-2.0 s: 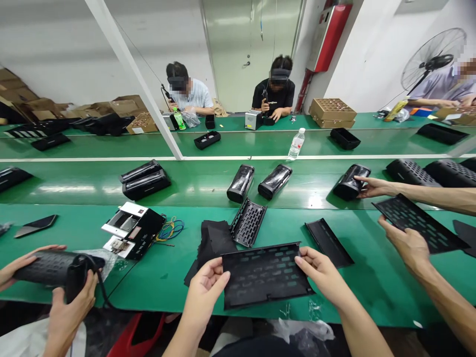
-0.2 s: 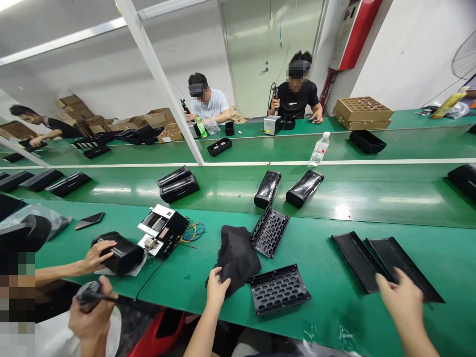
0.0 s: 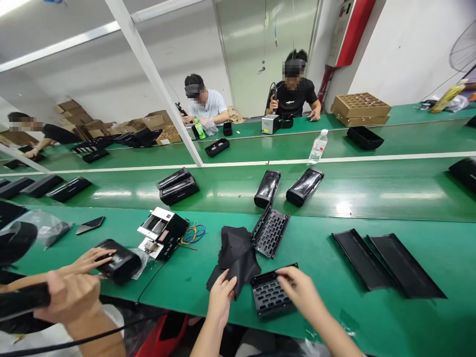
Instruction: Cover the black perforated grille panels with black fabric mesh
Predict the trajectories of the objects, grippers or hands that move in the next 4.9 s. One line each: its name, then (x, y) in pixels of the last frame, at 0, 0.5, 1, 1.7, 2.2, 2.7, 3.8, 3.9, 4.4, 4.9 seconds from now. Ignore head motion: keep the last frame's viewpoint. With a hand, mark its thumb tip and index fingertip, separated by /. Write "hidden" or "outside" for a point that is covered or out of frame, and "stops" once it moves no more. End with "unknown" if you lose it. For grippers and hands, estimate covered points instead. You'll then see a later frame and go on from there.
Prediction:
black perforated grille panel: (275, 290) (285, 295) stops
black fabric mesh sheet: (239, 262) (243, 264) (252, 268) (314, 258) (295, 264) (320, 255) (294, 280) (294, 283) (295, 292) (280, 281)
pile of black fabric mesh sheets: (234, 258) (233, 256) (234, 256) (242, 260) (233, 263) (238, 260) (238, 267) stops
left hand: (236, 277)/(230, 270) (247, 275)/(245, 270) (241, 271)/(240, 266) (220, 274)/(219, 268) (279, 284)/(281, 267) (226, 276)/(222, 256) (264, 275)/(266, 262) (263, 275)/(265, 264) (255, 284)/(260, 270) (259, 276)/(258, 289)
right hand: (282, 279)/(277, 276) (251, 279)/(252, 281) (265, 270)/(262, 274) (334, 250)/(329, 247) (307, 253)/(301, 251) (329, 250)/(322, 243) (323, 269)/(311, 260) (326, 270)/(312, 262) (333, 276)/(315, 262) (301, 266)/(303, 279)

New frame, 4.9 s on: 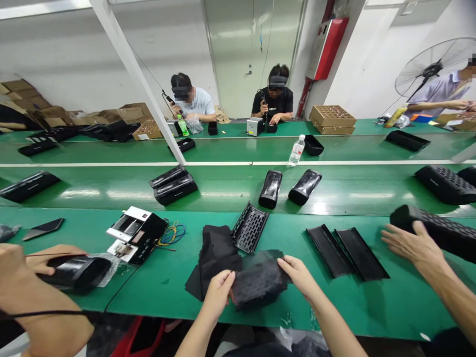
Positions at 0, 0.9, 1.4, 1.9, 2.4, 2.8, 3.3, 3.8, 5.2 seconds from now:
black perforated grille panel: (259, 288) (264, 287) (278, 276) (279, 304) (278, 308) (278, 307) (276, 299) (277, 286) (360, 252)
black fabric mesh sheet: (258, 277) (264, 290) (277, 277) (276, 302) (275, 306) (276, 306) (274, 299) (275, 288) (360, 252)
left hand: (238, 273)/(237, 286) (243, 299)/(239, 289) (244, 282)/(234, 265) (230, 291)/(222, 269) (226, 283)/(224, 269) (226, 284)/(227, 268) (230, 282)/(231, 265) (238, 274)/(239, 261) (208, 276)/(207, 283)
right hand: (277, 261)/(279, 273) (282, 279)/(286, 276) (306, 257)/(305, 252) (318, 271)/(317, 259) (320, 270)/(313, 260) (316, 268)/(309, 260) (312, 264)/(303, 257) (314, 274)/(304, 260) unknown

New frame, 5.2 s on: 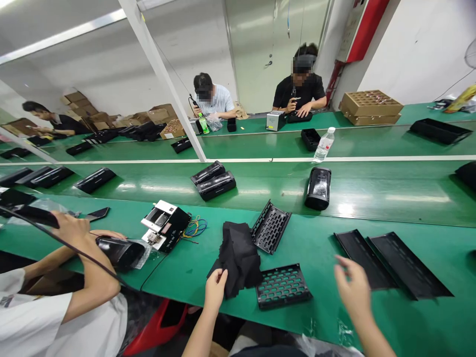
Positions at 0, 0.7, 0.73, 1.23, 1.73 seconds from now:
black fabric mesh sheet: (238, 263) (251, 280) (256, 283) (278, 297) (284, 296)
left hand: (228, 270)/(228, 276) (252, 284)/(251, 287) (252, 283)/(250, 288) (260, 280)/(266, 275) (255, 297)/(254, 278)

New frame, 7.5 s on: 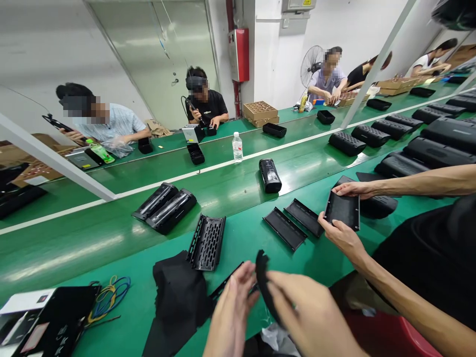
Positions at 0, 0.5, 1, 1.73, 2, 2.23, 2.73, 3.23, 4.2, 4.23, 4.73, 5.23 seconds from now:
black perforated grille panel: (225, 286) (225, 286) (225, 286) (225, 286) (225, 286) (225, 286) (222, 310) (236, 315) (234, 333) (235, 333) (271, 253) (269, 252)
black fabric mesh sheet: (266, 286) (244, 305) (227, 319) (241, 304) (237, 309) (232, 309) (229, 307) (242, 311) (241, 326) (242, 326) (271, 253) (269, 252)
left hand: (234, 277)/(246, 272) (218, 276)/(254, 259) (204, 277)/(245, 260) (215, 317)/(224, 295) (212, 308)/(220, 308) (218, 304)/(213, 325) (214, 331)/(209, 329) (224, 320)/(219, 331) (210, 318)/(201, 338) (210, 317)/(202, 337) (208, 264)/(212, 268) (212, 257)/(211, 259)
right hand: (307, 262)/(300, 252) (348, 227)/(342, 219) (306, 270)/(300, 244) (280, 279)/(276, 266) (265, 275)/(268, 280) (255, 278)/(257, 284) (249, 285)/(252, 274) (262, 282)/(268, 281) (284, 286)/(283, 278) (285, 287)/(284, 280) (287, 266)/(296, 265) (290, 263)/(298, 256)

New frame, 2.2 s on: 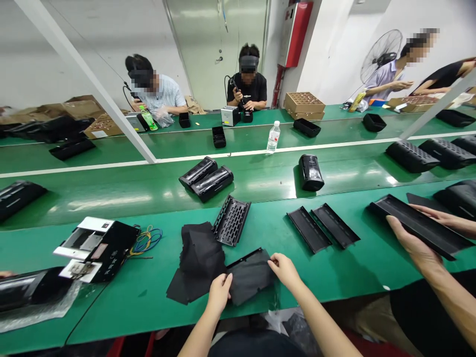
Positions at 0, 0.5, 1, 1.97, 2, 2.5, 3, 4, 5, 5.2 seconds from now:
black perforated grille panel: (249, 275) (242, 275) (257, 283) (280, 293) (280, 293) (293, 243) stops
black perforated grille panel: (231, 220) (231, 220) (231, 220) (231, 220) (231, 220) (230, 220) (230, 219) (254, 276) (245, 287) (245, 287)
black fabric mesh sheet: (249, 278) (243, 276) (257, 283) (276, 291) (276, 291) (293, 243) stops
black fabric mesh sheet: hidden hidden hidden hidden hidden hidden hidden (203, 268) (221, 283) (234, 260)
left hand: (234, 270)/(227, 285) (224, 290)/(220, 287) (235, 285)/(230, 291) (240, 277)/(228, 290) (240, 276)/(228, 289) (229, 235)/(231, 240) (233, 231)/(231, 232) (186, 291)/(185, 283) (214, 280)/(211, 273) (200, 270)/(198, 265)
right hand: (270, 260)/(271, 266) (262, 265)/(265, 256) (276, 266)/(282, 267) (312, 274)/(307, 267) (311, 275)/(308, 269) (304, 260)/(312, 262) (308, 257)/(315, 254) (276, 273)/(277, 260) (235, 277)/(238, 289) (261, 256)/(265, 267)

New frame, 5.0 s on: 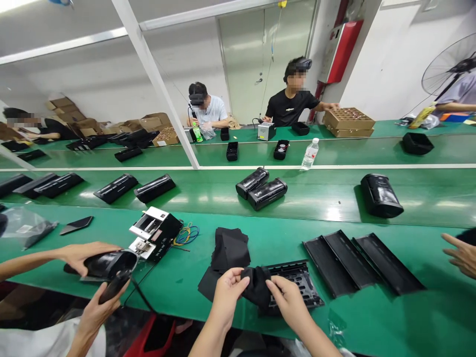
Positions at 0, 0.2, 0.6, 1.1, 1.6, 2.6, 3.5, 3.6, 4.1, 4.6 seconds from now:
black fabric mesh sheet: (255, 284) (268, 266) (317, 256) (297, 274) (290, 287) (296, 297) (288, 283) (285, 287) (282, 289) (287, 288)
pile of black fabric mesh sheets: (225, 258) (225, 258) (232, 252) (237, 255) stops
left hand: (249, 279)/(246, 273) (237, 266)/(233, 262) (228, 260)/(226, 257) (270, 268)/(266, 256) (262, 271)/(268, 263) (255, 271)/(263, 260) (268, 281)/(268, 286) (268, 284)/(265, 293) (259, 287)/(255, 290) (264, 289)/(256, 289)
right hand: (269, 282)/(270, 295) (296, 269)/(298, 281) (342, 263)/(341, 262) (320, 271)/(314, 267) (329, 276)/(314, 265) (343, 277)/(316, 269) (308, 268)/(307, 280) (302, 270)/(310, 282) (302, 278)/(306, 280) (309, 284)/(310, 274)

